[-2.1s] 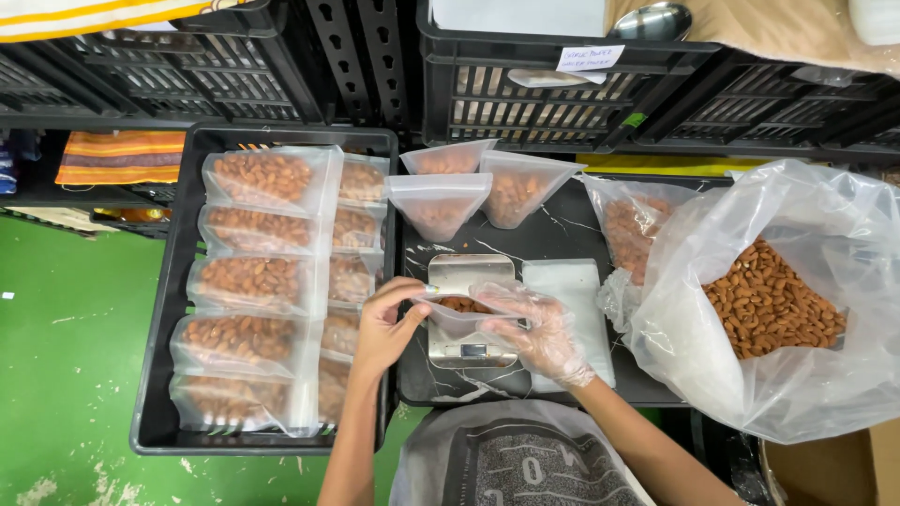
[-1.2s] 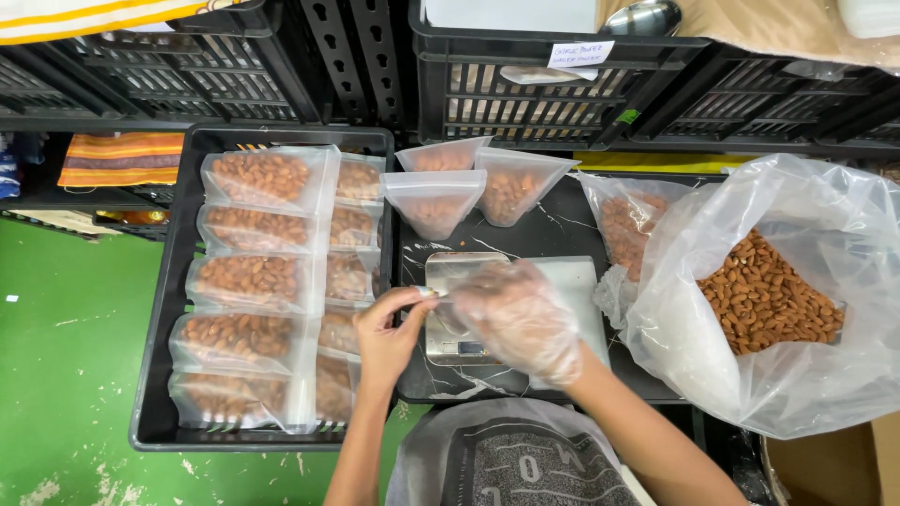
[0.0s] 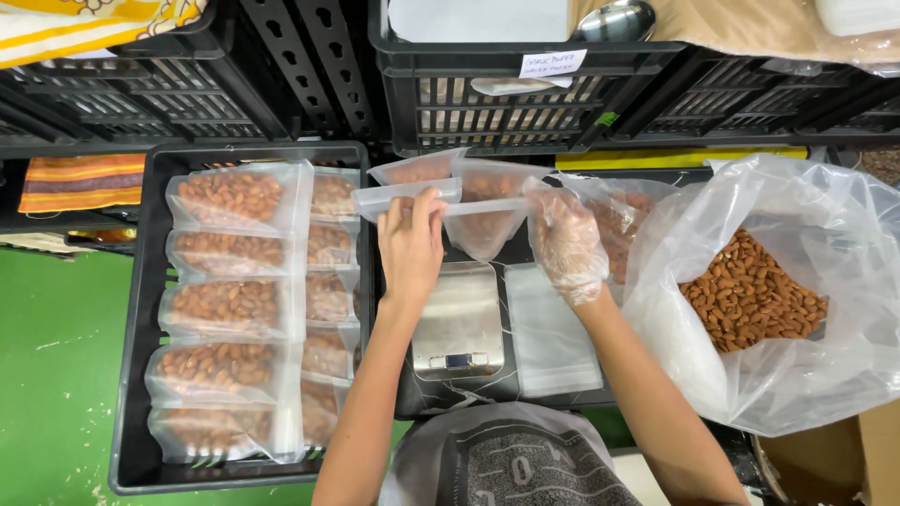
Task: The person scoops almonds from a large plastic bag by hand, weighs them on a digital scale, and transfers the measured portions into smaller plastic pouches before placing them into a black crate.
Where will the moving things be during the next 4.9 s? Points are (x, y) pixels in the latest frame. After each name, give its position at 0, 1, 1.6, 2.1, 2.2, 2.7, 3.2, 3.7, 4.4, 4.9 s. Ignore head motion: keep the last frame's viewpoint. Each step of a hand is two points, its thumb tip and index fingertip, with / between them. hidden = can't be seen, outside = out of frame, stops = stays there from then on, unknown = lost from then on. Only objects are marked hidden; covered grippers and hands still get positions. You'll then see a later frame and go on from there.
filled almond pouch: (484, 228) (478, 200) stops
clear zip pouch: (548, 335) (548, 335) (548, 335) (548, 335) (548, 335) (574, 316) (597, 335) (582, 325) (525, 353) (568, 325)
left hand: (440, 208)/(438, 200) (436, 300)/(426, 280) (480, 329)/(484, 327) (532, 338)/(542, 316) (529, 315)/(542, 290) (527, 310)/(538, 263) (541, 314)/(549, 296) (482, 327)/(477, 319) (468, 364)/(474, 366) (484, 356)/(485, 353)
right hand: (540, 215)/(530, 199) (496, 239)/(519, 218) (552, 256)/(540, 263) (540, 340)/(547, 306) (542, 348)/(547, 310) (541, 342)/(546, 308) (549, 337)/(559, 297) (607, 287)/(606, 303) (532, 331)/(564, 287) (538, 335)/(596, 289)

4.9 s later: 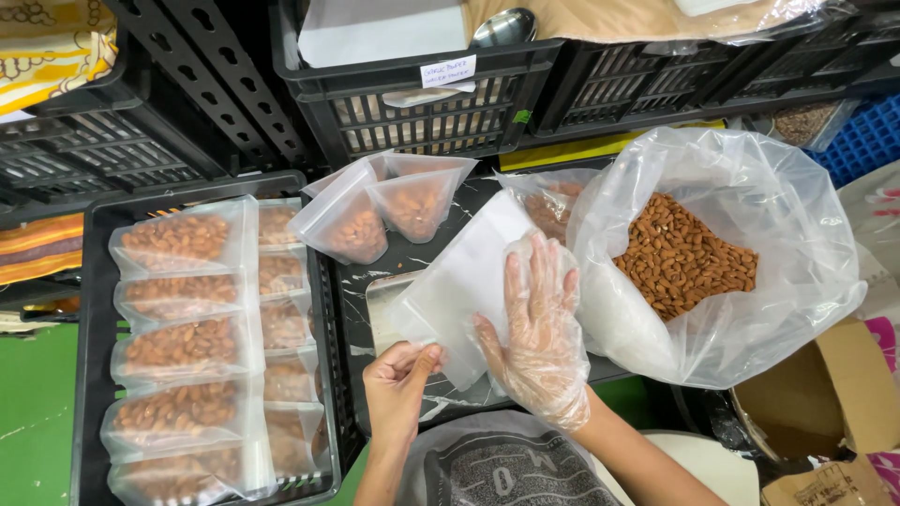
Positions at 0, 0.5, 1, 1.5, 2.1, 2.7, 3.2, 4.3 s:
clear zip pouch: (464, 284) (428, 335) (416, 344) (417, 343) (447, 324) (437, 320) (457, 296) (534, 312)
left hand: (436, 349)/(439, 346) (474, 359)/(470, 353) (481, 369)/(464, 352) (472, 363)/(472, 368) (475, 361)/(477, 365) (481, 352)/(477, 364) (494, 344)/(495, 345) (460, 284)/(456, 261)
right hand: (474, 315)/(513, 259) (470, 335)/(447, 331) (467, 332)/(443, 330) (460, 346)/(437, 330) (489, 352)/(502, 365) (506, 338)/(499, 313) (510, 335)/(500, 340) (507, 309)/(483, 284)

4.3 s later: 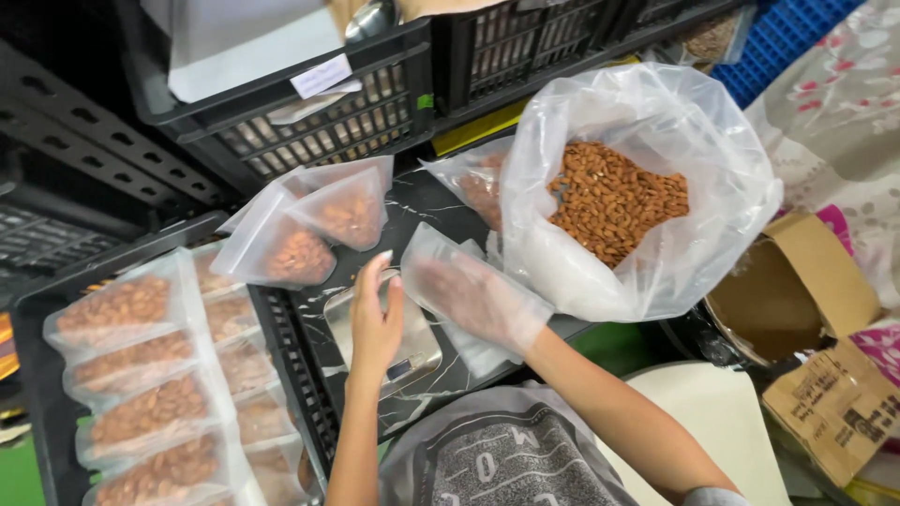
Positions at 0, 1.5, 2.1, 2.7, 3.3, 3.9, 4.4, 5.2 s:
clear zip pouch: (471, 291) (468, 324) (470, 336) (446, 326) (489, 320) (527, 329) (540, 323) (621, 253)
left hand: (399, 282)/(392, 260) (387, 306)/(384, 296) (389, 338)/(393, 343) (365, 339)/(369, 346) (577, 328)/(569, 249) (588, 314)/(527, 252) (597, 312)/(532, 251) (646, 276)/(592, 198)
right hand: (458, 294)/(429, 275) (453, 291)/(413, 317) (433, 310)/(420, 288) (488, 331)/(472, 307) (590, 271)/(567, 271) (564, 263)/(552, 226) (559, 230)/(563, 241) (645, 136)/(612, 145)

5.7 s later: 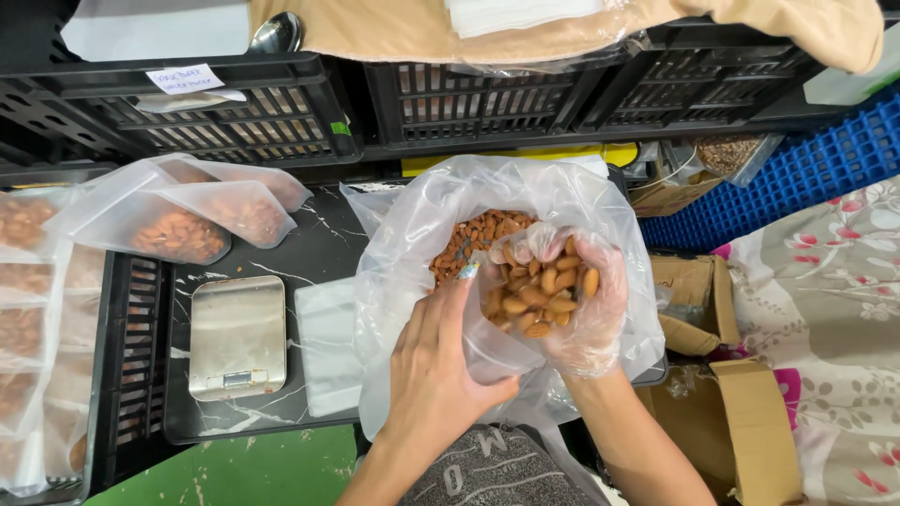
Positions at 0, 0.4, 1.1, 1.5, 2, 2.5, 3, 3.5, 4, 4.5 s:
clear zip pouch: (485, 349) (505, 335) (502, 322) (492, 324) (381, 327) (287, 347) (308, 333) (300, 333) (316, 343) (360, 332)
left hand: (514, 378)/(463, 279) (534, 369)/(479, 271) (533, 372)/(472, 269) (523, 386)/(460, 261) (439, 380)/(339, 260) (345, 385)/(245, 302) (358, 378)/(295, 304) (351, 378)/(264, 289) (362, 383)/(284, 291) (387, 385)/(329, 286)
right hand: (568, 258)/(556, 256) (615, 245)/(567, 265) (631, 255)/(560, 266) (653, 269)/(567, 273) (566, 206)/(541, 214) (446, 321)/(472, 318) (430, 289)/(421, 297) (491, 244)/(479, 253) (484, 262)/(478, 266) (503, 250)/(496, 260)

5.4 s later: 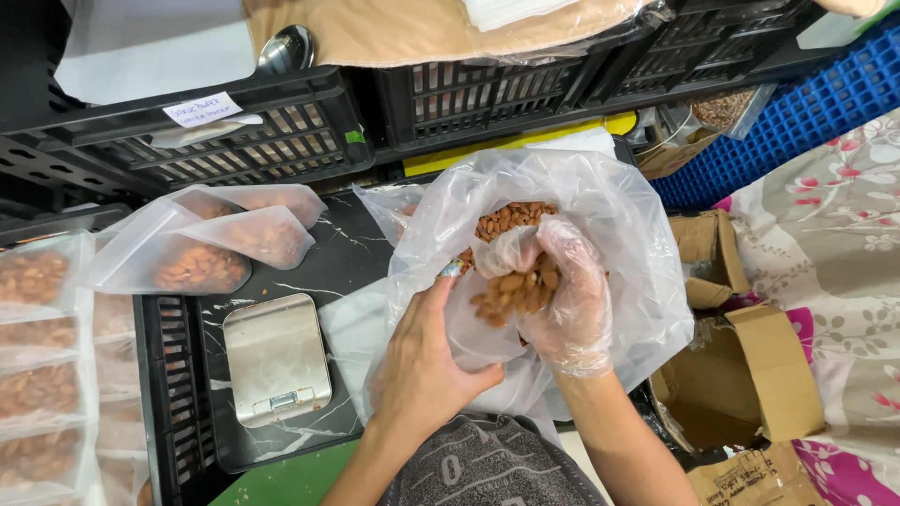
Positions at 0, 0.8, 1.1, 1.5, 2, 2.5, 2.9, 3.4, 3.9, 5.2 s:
clear zip pouch: (481, 330) (475, 328) (470, 327) (252, 358) (234, 365) (225, 368) stops
large plastic bag of almonds: (537, 281) (537, 281) (537, 281) (537, 281) (540, 279) (537, 264) (548, 281) (544, 285) (544, 273) (515, 275)
left hand: (502, 367)/(446, 275) (496, 373)/(441, 284) (489, 373)/(434, 281) (314, 358)/(171, 350) (287, 371)/(151, 382) (429, 338)/(343, 279) (453, 263)/(379, 204) (478, 250)/(465, 188) (412, 220)/(381, 148) (439, 199)/(426, 190)
right hand: (547, 229)/(532, 265) (566, 240)/(506, 285) (566, 256)/(488, 267) (491, 291)/(539, 208) (570, 398)/(538, 337) (603, 362)/(553, 353) (591, 405)/(589, 376) (632, 291)/(641, 233) (713, 254)/(733, 212) (624, 272)/(613, 255)

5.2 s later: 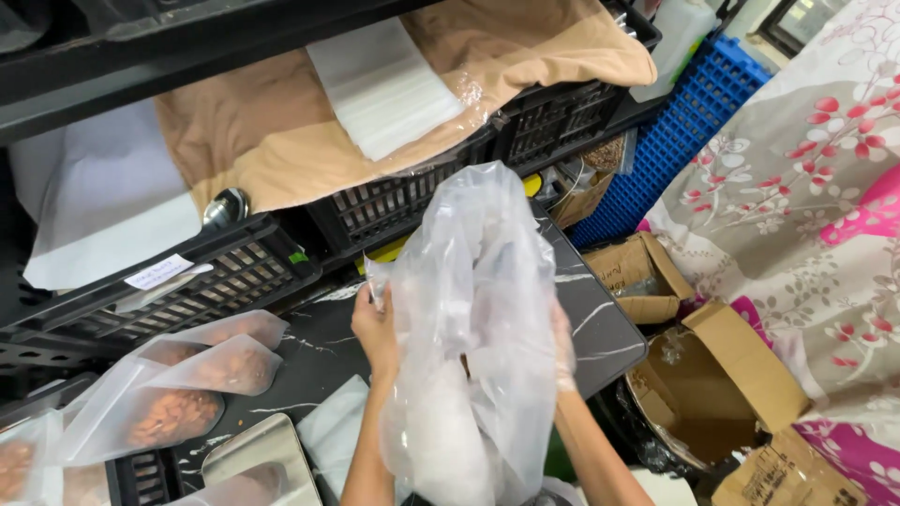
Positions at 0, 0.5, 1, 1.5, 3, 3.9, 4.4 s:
left hand: (390, 289)/(378, 284) (357, 313)/(359, 313) (434, 361)/(434, 342) (416, 384)/(426, 334) (357, 495)/(358, 483) (396, 433)/(401, 432) (392, 426)/(396, 421)
right hand: (557, 308)/(547, 297) (548, 292)/(548, 289) (500, 302)/(509, 296) (535, 366)/(519, 348) (435, 334)/(443, 327) (448, 316)/(439, 330) (487, 309)/(480, 310)

